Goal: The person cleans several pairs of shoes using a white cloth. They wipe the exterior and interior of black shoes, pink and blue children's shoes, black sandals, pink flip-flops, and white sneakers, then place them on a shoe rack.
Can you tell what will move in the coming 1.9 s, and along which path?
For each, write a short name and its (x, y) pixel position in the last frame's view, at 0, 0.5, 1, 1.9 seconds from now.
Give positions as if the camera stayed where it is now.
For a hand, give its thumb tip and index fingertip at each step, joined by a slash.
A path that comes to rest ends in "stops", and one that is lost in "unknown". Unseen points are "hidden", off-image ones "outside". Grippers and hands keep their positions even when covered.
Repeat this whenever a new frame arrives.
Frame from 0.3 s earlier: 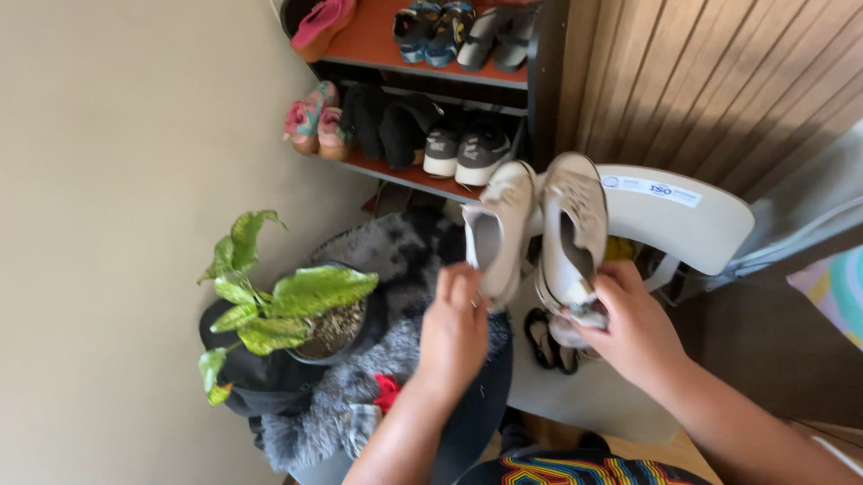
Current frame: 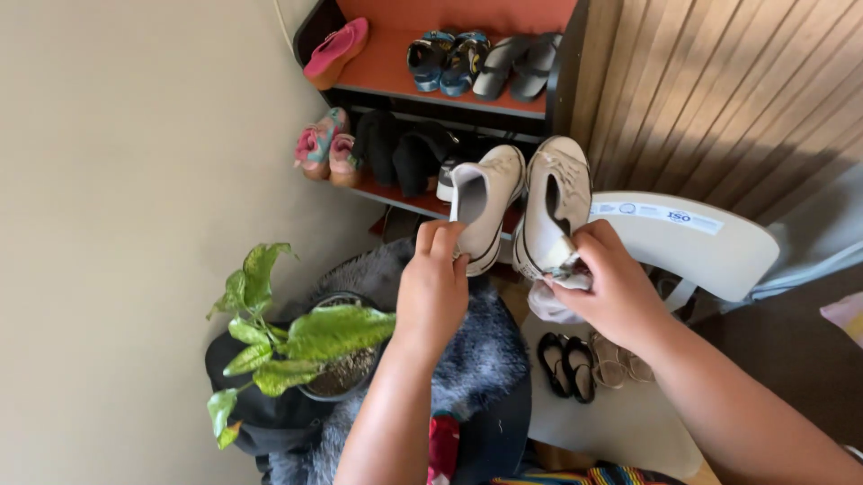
white sneaker: (483, 206) (462, 156) (466, 147) (464, 137)
white sneaker: (553, 206) (522, 176) (514, 158) (508, 141)
white cloth: (556, 296) (529, 260) (515, 228) (489, 200)
left hand: (462, 260)/(465, 233) (441, 198)/(439, 177) (458, 185)/(458, 171) (448, 162)/(456, 143)
right hand: (548, 281)/(568, 258) (524, 238)/(531, 220) (518, 208)/(524, 191) (495, 195)/(504, 168)

